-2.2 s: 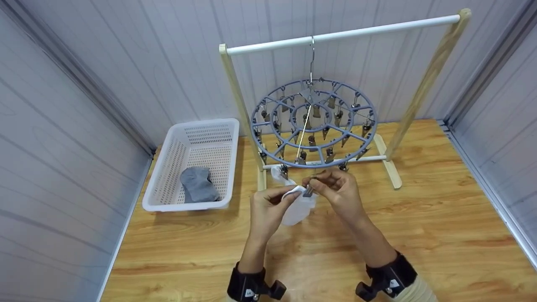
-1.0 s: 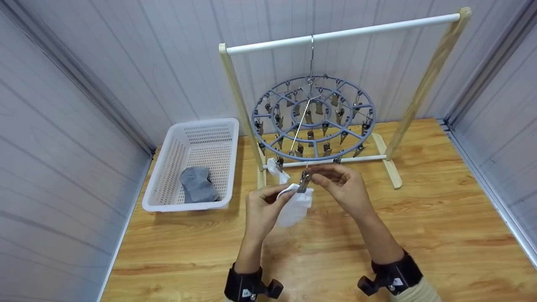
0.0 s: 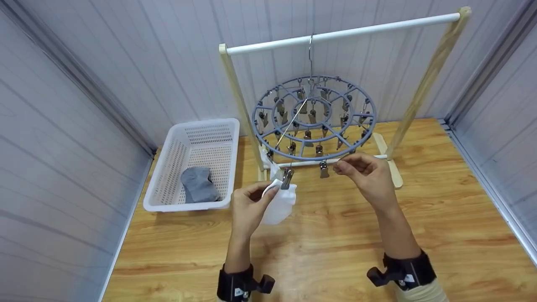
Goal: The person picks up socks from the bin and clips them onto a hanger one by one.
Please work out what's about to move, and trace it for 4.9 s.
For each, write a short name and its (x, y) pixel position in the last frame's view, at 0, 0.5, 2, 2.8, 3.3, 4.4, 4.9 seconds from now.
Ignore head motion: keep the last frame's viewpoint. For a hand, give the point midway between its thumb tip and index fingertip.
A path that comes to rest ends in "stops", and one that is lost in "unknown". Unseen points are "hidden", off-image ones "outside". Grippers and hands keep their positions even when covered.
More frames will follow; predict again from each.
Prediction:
white sock: (279, 204) (276, 204) (279, 206) (281, 202) (282, 195) (293, 187) (293, 187)
left hand: (275, 184) (271, 184) (274, 187) (273, 188) (269, 187) (261, 185) (256, 183)
right hand: (336, 162) (327, 166) (316, 168) (314, 169) (315, 171) (315, 171) (317, 167)

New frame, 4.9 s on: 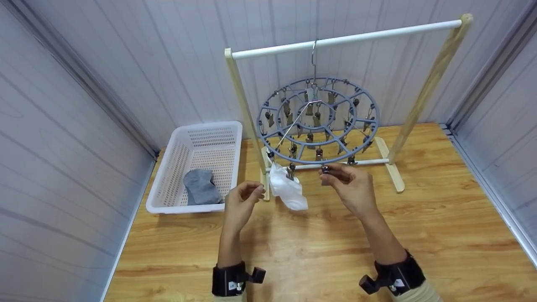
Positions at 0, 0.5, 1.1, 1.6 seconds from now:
left hand: (259, 186) (245, 185) (231, 171) (212, 163)

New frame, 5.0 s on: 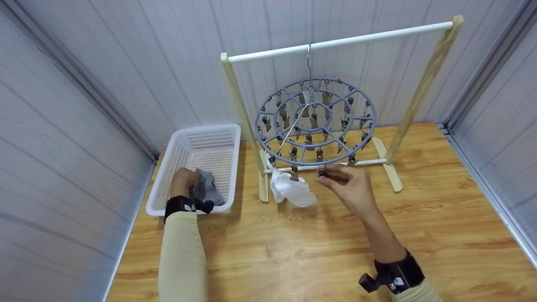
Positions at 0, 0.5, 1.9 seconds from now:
left hand: (195, 178) (191, 172) (193, 159)

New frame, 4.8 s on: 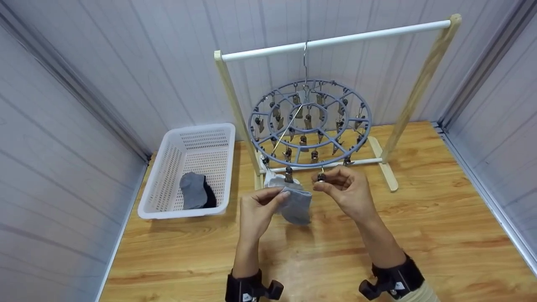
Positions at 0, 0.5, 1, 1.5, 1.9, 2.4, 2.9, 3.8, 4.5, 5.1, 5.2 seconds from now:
gray sock: (295, 206) (299, 208) (303, 210) (299, 211) (298, 211) (293, 208) (286, 208) (280, 208) (279, 206) (290, 195) (288, 191)
left hand: (284, 190) (289, 191) (294, 192) (293, 192) (291, 191) (286, 191) (279, 190) (271, 189) stops
right hand: (316, 181) (318, 179) (312, 181) (307, 184) (304, 185) (307, 178) (331, 173) (311, 174) stops

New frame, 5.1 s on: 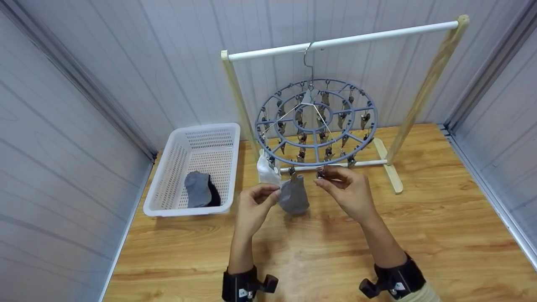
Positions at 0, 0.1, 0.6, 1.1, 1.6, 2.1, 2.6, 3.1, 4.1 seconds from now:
left hand: (277, 189) (276, 189) (275, 188) (273, 188) (273, 187) (269, 186) (266, 183) (262, 180) (233, 151)

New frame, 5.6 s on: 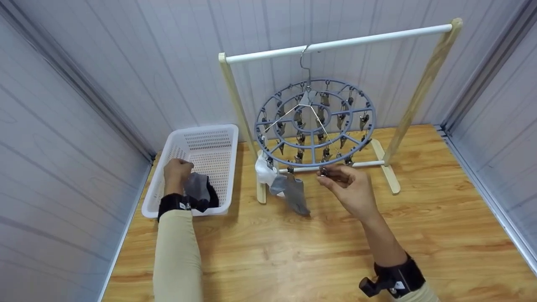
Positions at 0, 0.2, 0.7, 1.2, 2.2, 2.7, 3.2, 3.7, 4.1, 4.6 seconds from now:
gray sock: (197, 186) (197, 186) (200, 186) (201, 185) (202, 186) (203, 187) (205, 187) (225, 195) (244, 197) (268, 201)
left hand: (187, 167) (186, 170) (184, 173) (191, 174) (193, 166) (195, 162) (200, 159) (212, 165) (228, 174) (246, 183)

